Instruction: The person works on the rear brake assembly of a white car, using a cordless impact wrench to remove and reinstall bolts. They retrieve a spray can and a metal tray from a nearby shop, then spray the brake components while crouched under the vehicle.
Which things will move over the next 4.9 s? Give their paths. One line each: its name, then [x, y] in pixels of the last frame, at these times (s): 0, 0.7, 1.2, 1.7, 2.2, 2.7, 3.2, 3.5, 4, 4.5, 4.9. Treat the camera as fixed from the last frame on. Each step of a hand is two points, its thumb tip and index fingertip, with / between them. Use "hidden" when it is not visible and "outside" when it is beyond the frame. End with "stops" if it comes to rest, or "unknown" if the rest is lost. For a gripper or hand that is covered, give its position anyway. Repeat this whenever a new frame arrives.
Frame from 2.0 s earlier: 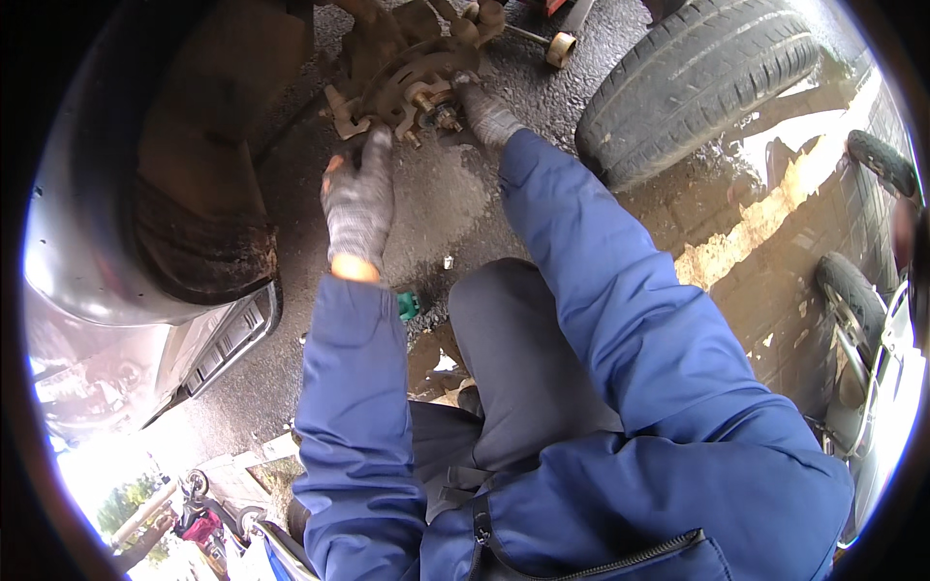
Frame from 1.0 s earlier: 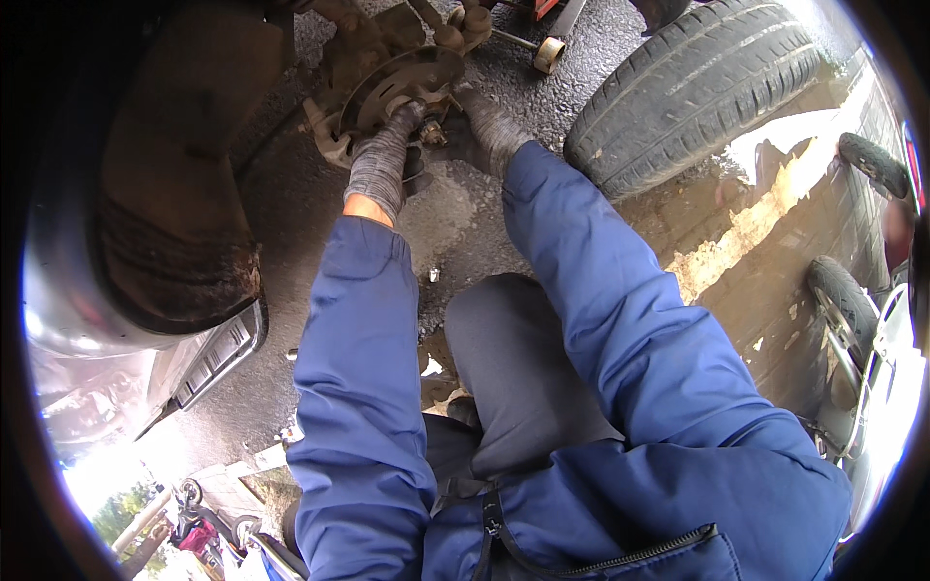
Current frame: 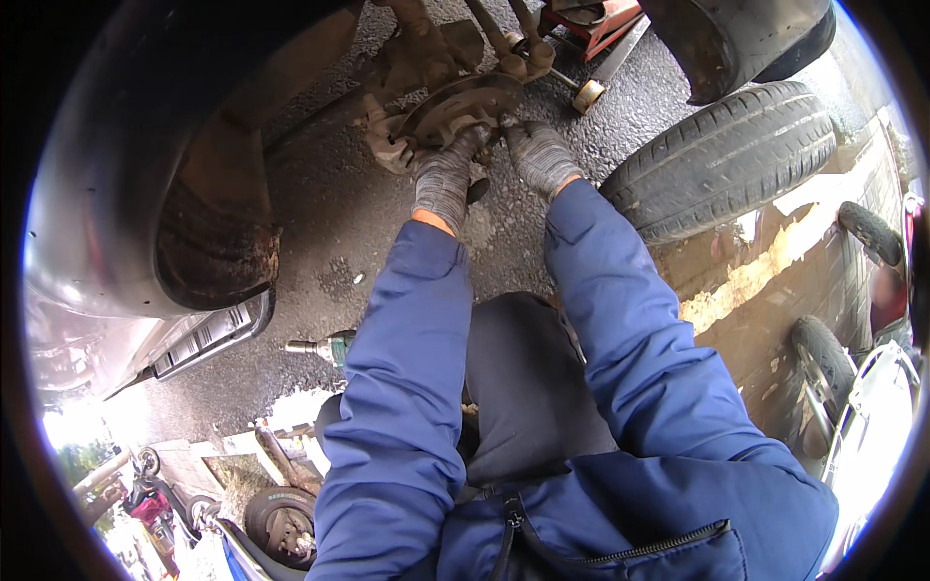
rusty wheel hub assembly: [459, 122] [459, 122] [434, 122] [430, 129] [447, 127] [450, 128] [450, 130] [449, 129] [446, 131] [451, 130] [437, 133]
left hand: [476, 129]/[459, 135] [471, 141]/[454, 150] [346, 307]/[339, 291] [350, 322]/[345, 308] [351, 330]/[343, 313] [376, 196]/[396, 185] [390, 157]/[414, 124] [395, 157]/[414, 127] [394, 158]/[418, 130] [406, 165]/[429, 133] [401, 166]/[423, 131]
right hand: [505, 118]/[513, 130] [500, 116]/[512, 133] [441, 99]/[456, 64] [438, 89]/[468, 70] [459, 86]/[476, 66] [453, 76]/[472, 57] [443, 61]/[464, 50] [437, 65]/[459, 51] [442, 65]/[458, 49] stops

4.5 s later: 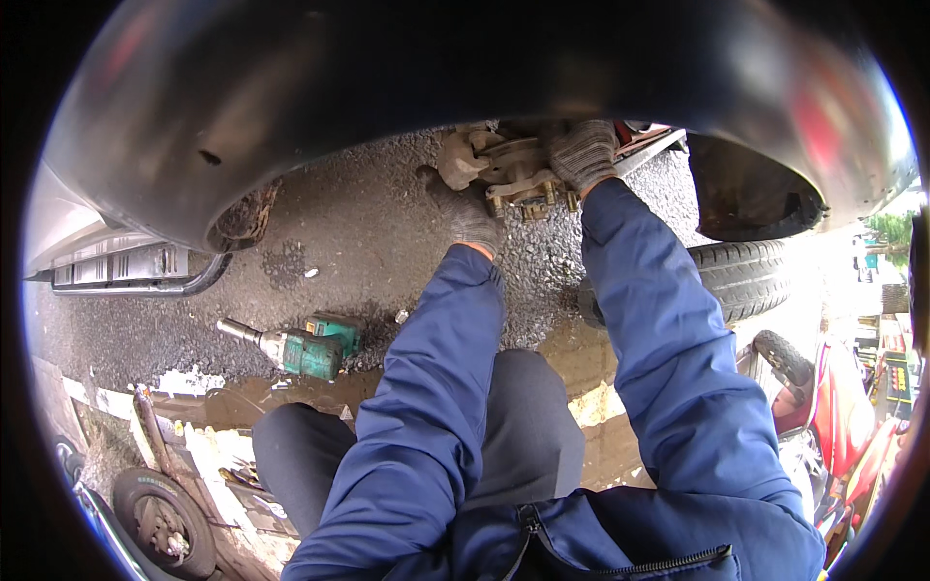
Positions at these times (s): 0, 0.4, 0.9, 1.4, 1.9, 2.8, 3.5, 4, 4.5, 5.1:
rusty wheel hub assembly: [517, 173] [517, 171] [523, 169] [527, 174] [530, 203] [530, 203] [530, 203] [530, 203] [530, 203] hidden
left hand: [426, 178]/[454, 158] [437, 179]/[462, 155] [510, 201]/[498, 174] [505, 195]/[497, 170] [469, 232]/[459, 218] [400, 371]/[398, 355] [390, 347]/[391, 344] [247, 482]/[261, 483] unknown
right hand: [544, 111]/[552, 107] [542, 113]/[551, 107] [545, 118]/[548, 107] [529, 149]/[533, 125] [529, 145]/[539, 120] [540, 184]/[557, 139] [566, 230]/[592, 173] [547, 435]/[551, 403] unknown

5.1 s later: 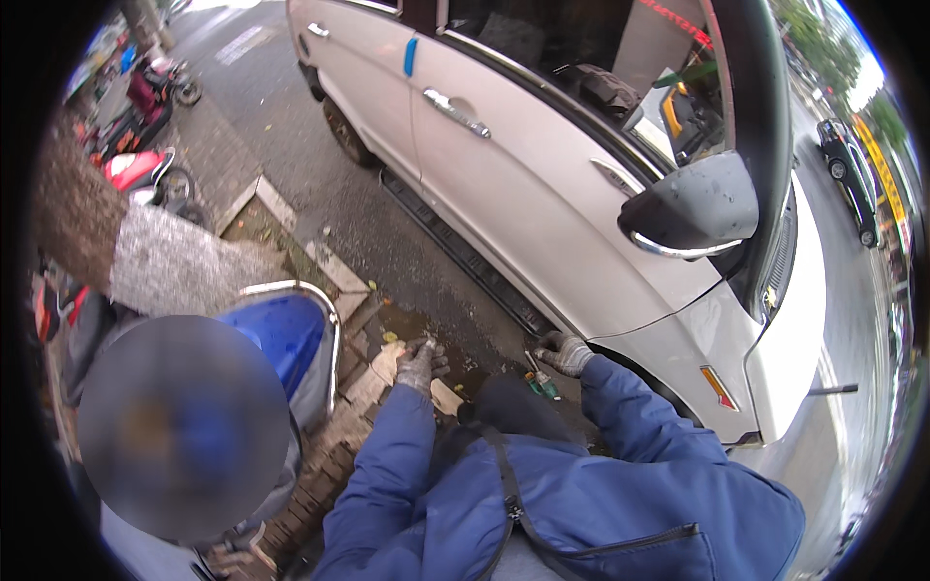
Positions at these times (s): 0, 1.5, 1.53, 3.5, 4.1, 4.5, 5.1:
left hand: [431, 342]/[431, 341] [288, 117]/[289, 120] [282, 115]/[283, 118] [275, 17]/[275, 19] outside outside outside
right hand: [538, 354]/[542, 345] [350, 126]/[360, 131] [340, 118]/[350, 122] [325, 29]/[326, 33] [373, 9]/[374, 12] [388, 7]/[388, 12] outside

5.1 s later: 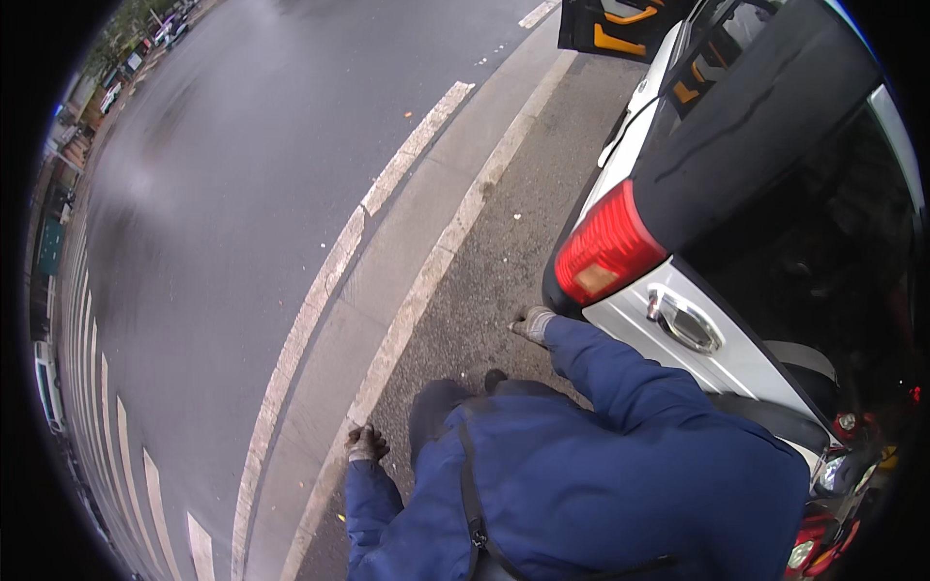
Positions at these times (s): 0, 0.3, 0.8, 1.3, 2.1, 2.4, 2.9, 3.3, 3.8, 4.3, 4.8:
grey work glove: hidden hidden hidden [531, 49] [588, 23] [569, 23] [587, 28] [606, 26] [617, 31] stops
left hand: [370, 426]/[368, 427] [342, 327]/[338, 328] [375, 163]/[373, 164] [512, 41]/[518, 52] [579, 14]/[576, 21] [576, 9]/[574, 16] [598, 24]/[591, 27] [615, 27]/[610, 28] [622, 34]/[618, 32] [628, 36]/[625, 37] [628, 39]/[618, 40]
right hand: [510, 331]/[517, 327] [485, 267]/[494, 266] [521, 202]/[525, 209] [522, 27]/[518, 29] [590, 2]/outside [626, 24]/[620, 28] [695, 68]/[687, 68] [734, 97]/[727, 99] [765, 108]/[767, 117] [761, 121]/[759, 126] [761, 121]/[760, 123]

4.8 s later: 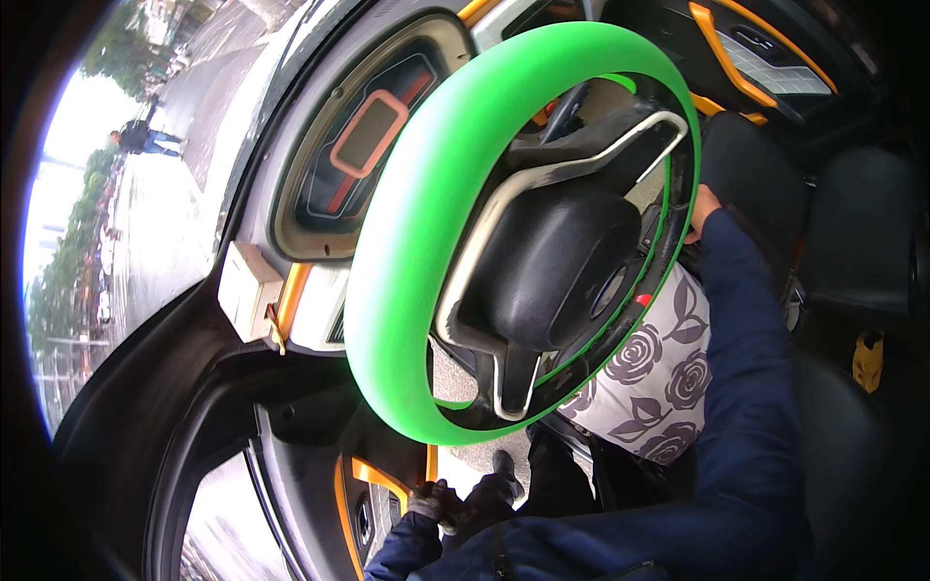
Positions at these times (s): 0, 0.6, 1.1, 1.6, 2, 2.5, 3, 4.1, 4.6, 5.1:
white car door with orange inner trim: [331, 501] [331, 501] [331, 501] [331, 501] [331, 501] [331, 501] [331, 501] [402, 510] [466, 470] [500, 440]
grey work glove: [453, 510] [444, 502] [438, 504] [447, 509] [440, 516] [441, 544] [411, 569] outside outside outside
left hand: [440, 482]/[439, 487] [439, 479]/[438, 479] [447, 493]/[432, 485] [435, 490]/[436, 494] [430, 500]/[424, 505] [433, 530]/[434, 535] [391, 553]/[393, 556] outside/[411, 572] outside/[540, 567] outside/[534, 574]
right hand: [679, 202]/[673, 199] [661, 200]/[653, 193] [618, 185]/[613, 186] [628, 195]/[626, 191] [621, 290]/[624, 285] [513, 406]/[511, 400] [500, 527]/[504, 523] outside/[568, 572] outside outside

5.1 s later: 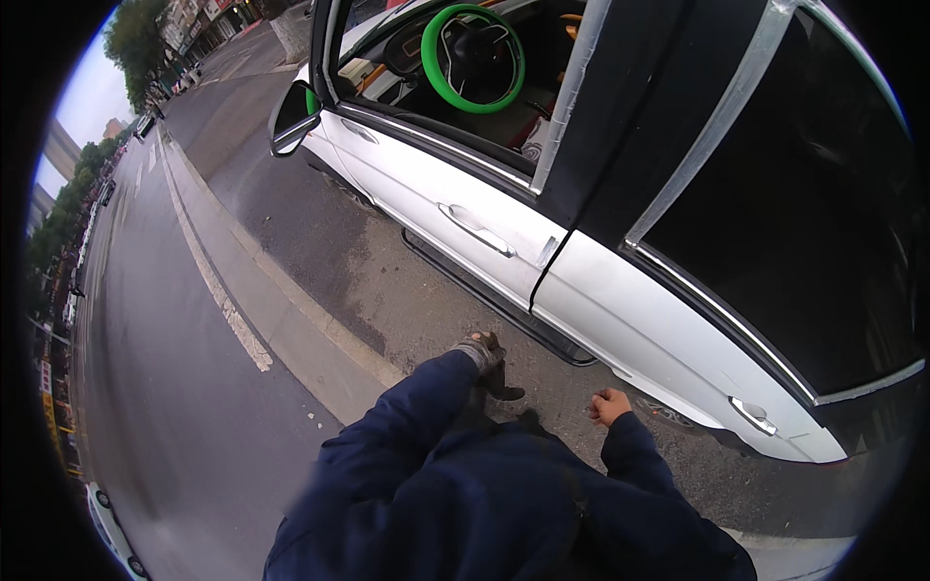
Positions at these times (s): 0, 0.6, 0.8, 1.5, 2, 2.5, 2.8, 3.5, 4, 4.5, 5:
grey work glove: [498, 381] [496, 341] [496, 340] [382, 289] [314, 253] [288, 251] [297, 245] [453, 292] [584, 417] [689, 507] [745, 549]
left hand: [502, 351]/[494, 347] [473, 323]/[475, 324] [461, 322]/[464, 321] [363, 293]/[365, 293] [304, 261]/[305, 264] [281, 258]/[279, 260] [299, 244]/[303, 250] [446, 294]/[451, 295] [583, 410]/[587, 414] [670, 513]/[674, 515] [714, 545]/[715, 553]
right hand: [593, 397]/[591, 398] [514, 345]/[508, 343] [527, 346]/[522, 343] [394, 268]/[396, 273] [311, 234]/[315, 238] [284, 237]/[289, 240] [297, 242]/[302, 243] [436, 329]/[446, 324] [603, 421]/[601, 414] [677, 493]/[704, 489] [761, 558]/[762, 534]

